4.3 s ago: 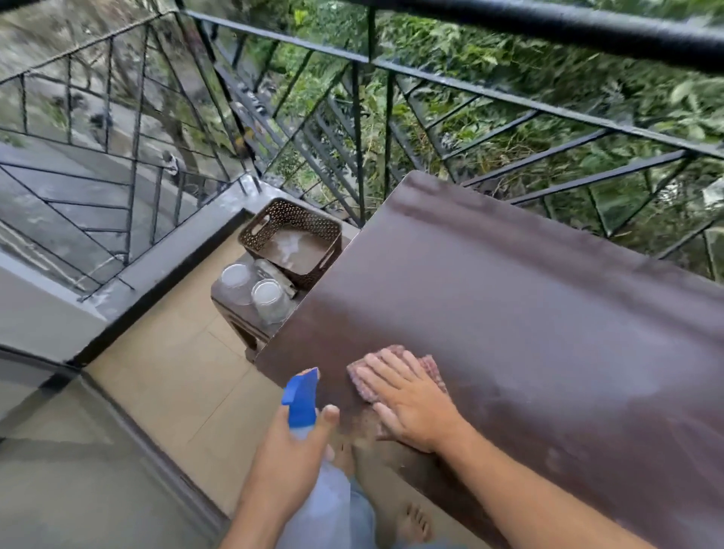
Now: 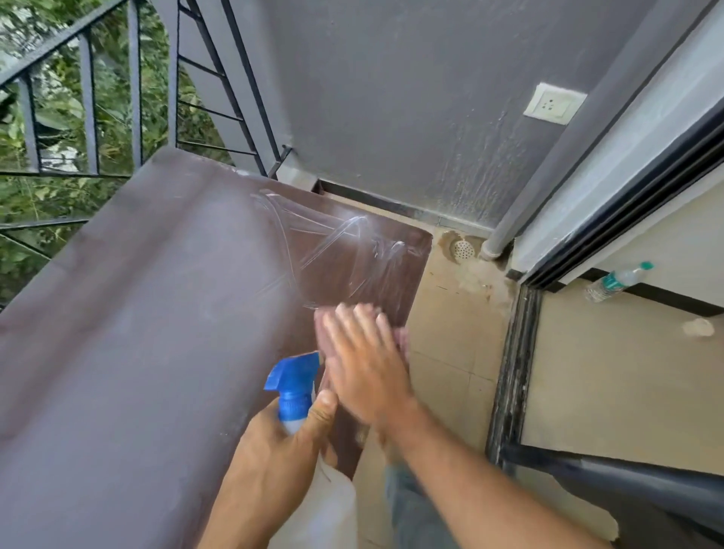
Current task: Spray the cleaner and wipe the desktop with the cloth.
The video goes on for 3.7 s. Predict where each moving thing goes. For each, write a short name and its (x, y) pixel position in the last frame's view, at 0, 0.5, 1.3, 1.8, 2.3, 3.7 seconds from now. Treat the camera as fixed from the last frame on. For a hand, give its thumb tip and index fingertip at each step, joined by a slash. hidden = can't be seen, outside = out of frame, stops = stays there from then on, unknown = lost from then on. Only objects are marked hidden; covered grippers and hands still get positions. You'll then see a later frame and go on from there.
spray bottle with blue nozzle: (308, 470) (332, 413) (365, 335) (352, 339) (322, 375) (264, 281)
red checked cloth: (362, 340) (375, 311) (394, 269) (380, 288) (367, 304) (330, 295)

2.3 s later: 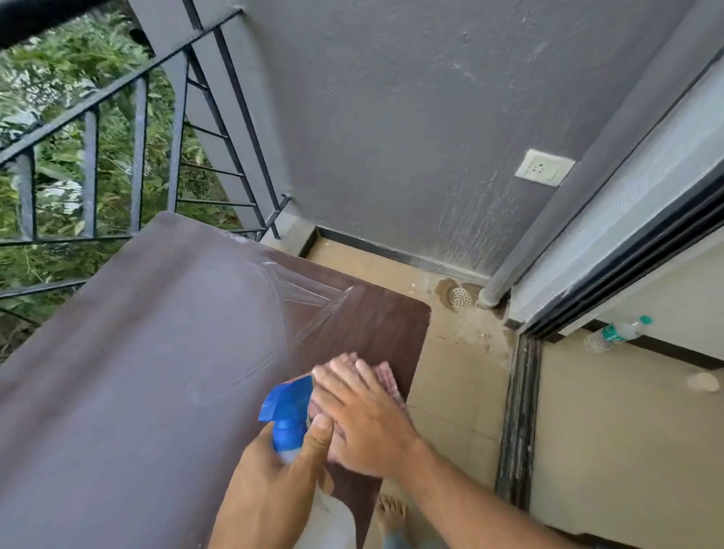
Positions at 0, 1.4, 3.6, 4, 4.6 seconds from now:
spray bottle with blue nozzle: (313, 498) (254, 384) (198, 535) (237, 375) (231, 318)
red checked cloth: (364, 385) (325, 372) hidden (309, 338) (313, 307)
left hand: (315, 408)/(319, 456) (233, 314)/(245, 368) (171, 431)/(207, 492) (223, 303)/(235, 348) (206, 258)/(226, 299)
right hand: (329, 430)/(309, 382) (295, 417)/(271, 381) unknown

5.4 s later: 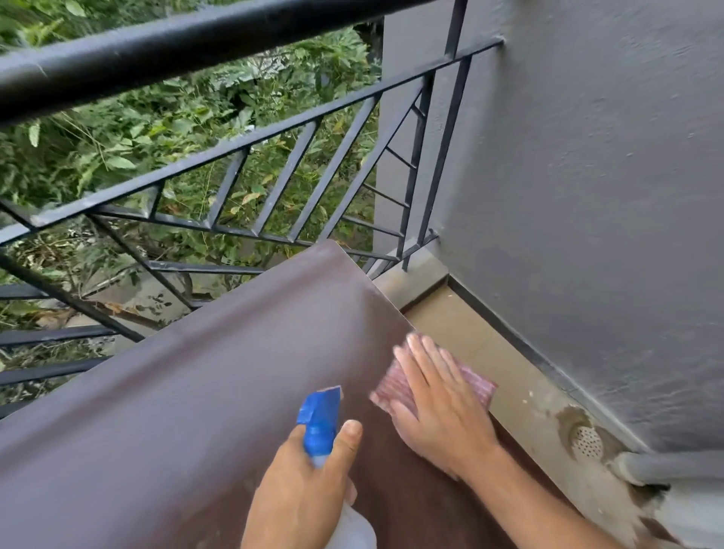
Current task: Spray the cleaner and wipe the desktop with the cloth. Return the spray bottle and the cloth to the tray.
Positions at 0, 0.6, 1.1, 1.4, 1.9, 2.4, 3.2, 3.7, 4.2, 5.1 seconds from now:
spray bottle with blue nozzle: (334, 498) outside outside outside outside hidden hidden hidden hidden hidden
red checked cloth: (434, 387) outside (377, 518) outside outside outside outside outside outside outside
left hand: (342, 415)/(337, 442) outside outside outside unknown
right hand: (398, 400)/(405, 349) outside (325, 524)/(353, 458) outside outside outside unknown

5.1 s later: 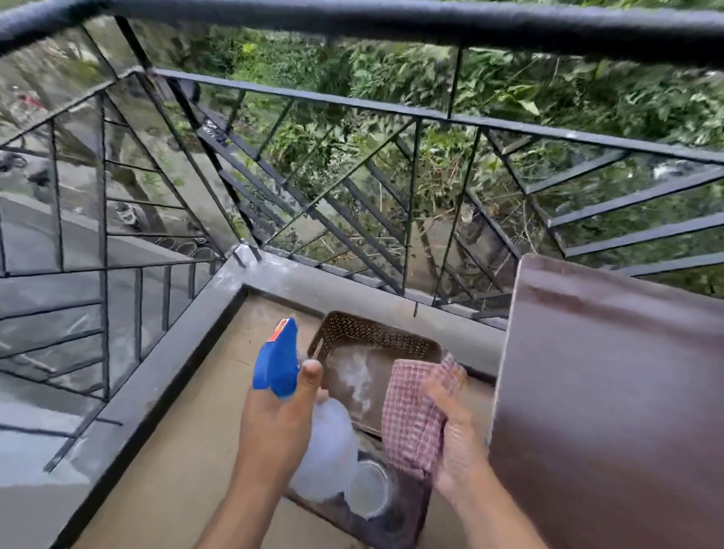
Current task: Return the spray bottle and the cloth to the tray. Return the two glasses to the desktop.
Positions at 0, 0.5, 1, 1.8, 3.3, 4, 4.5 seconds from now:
spray bottle with blue nozzle: (315, 428) (332, 357) (336, 366) (330, 371) stops
red checked cloth: (416, 413) (393, 387) (385, 393) (385, 383) (391, 392) stops
clear drinking glass: (308, 464) (308, 464) (308, 464) (308, 464) (308, 468) (385, 437) (676, 513)
clear faceted drinking glass: (369, 489) (369, 489) (369, 489) (369, 489) (371, 484) (556, 453) outside
left hand: (308, 360)/(311, 366) (346, 330)/(336, 321) (349, 354)/(342, 331) (326, 383)/(307, 356) (330, 494)/(304, 441) (434, 484)/(394, 420) outside/(695, 489)
right hand: (421, 384)/(404, 385) (381, 373)/(390, 361) (384, 382)/(391, 378) (381, 397)/(388, 372) (338, 493)/(388, 461) (500, 477)/(569, 429) outside

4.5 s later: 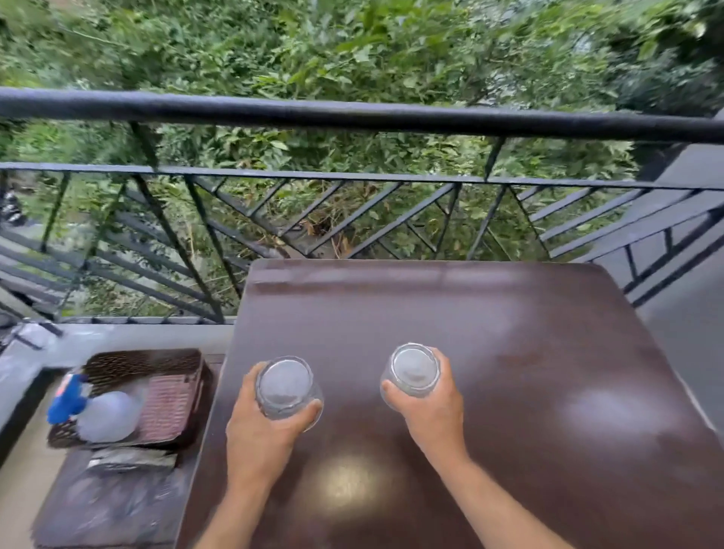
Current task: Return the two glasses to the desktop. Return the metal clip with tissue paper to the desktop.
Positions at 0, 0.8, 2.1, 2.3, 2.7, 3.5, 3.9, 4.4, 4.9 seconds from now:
clear drinking glass: (287, 389) (402, 370) (406, 374) stops
clear faceted drinking glass: (411, 372) (519, 372) stops
metal clip with tissue paper: (132, 460) (132, 460) (132, 460) (132, 460) (132, 460) (137, 466) (113, 477) (115, 440) (301, 345)
left hand: (321, 410)/(274, 369) (431, 391)/(398, 352) (152, 428)/(128, 395) (67, 480)/(35, 444) (75, 497)/(51, 467) (101, 480)/(106, 459) (78, 492)/(91, 464) (73, 449)/(85, 427) (280, 334)/(293, 313)
right hand: (381, 388)/(417, 353) (499, 379)/(531, 352) (303, 313)/(309, 306) (200, 342)/(210, 343) (164, 461)/(146, 443) (151, 475)/(168, 450) (139, 481)/(138, 458) (132, 456)/(137, 425) (311, 371)/(316, 337)

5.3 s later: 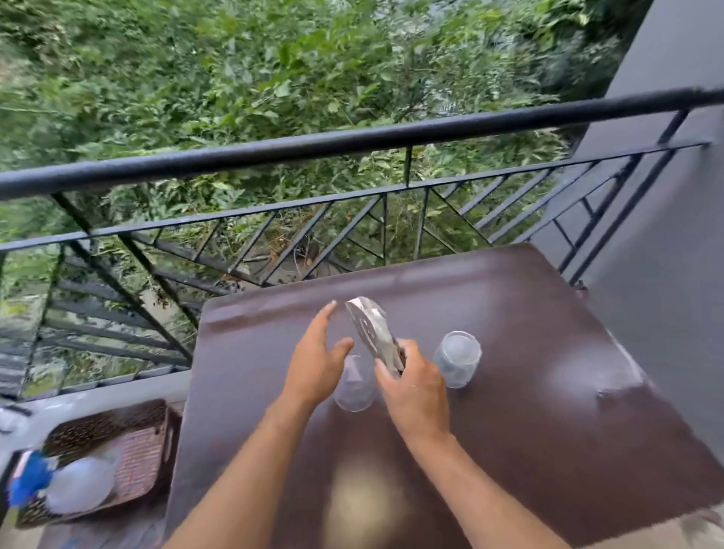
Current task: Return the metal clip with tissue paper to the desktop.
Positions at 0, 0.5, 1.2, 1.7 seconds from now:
metal clip with tissue paper: (376, 334) (409, 366) (410, 371) (409, 374)
left hand: (348, 338)/(333, 300) (378, 395)/(346, 349) (352, 394)/(304, 367) (374, 398)/(316, 377)
right hand: (378, 360)/(389, 345) (408, 389)/(421, 385) (411, 395)/(425, 391) (407, 400)/(424, 391)

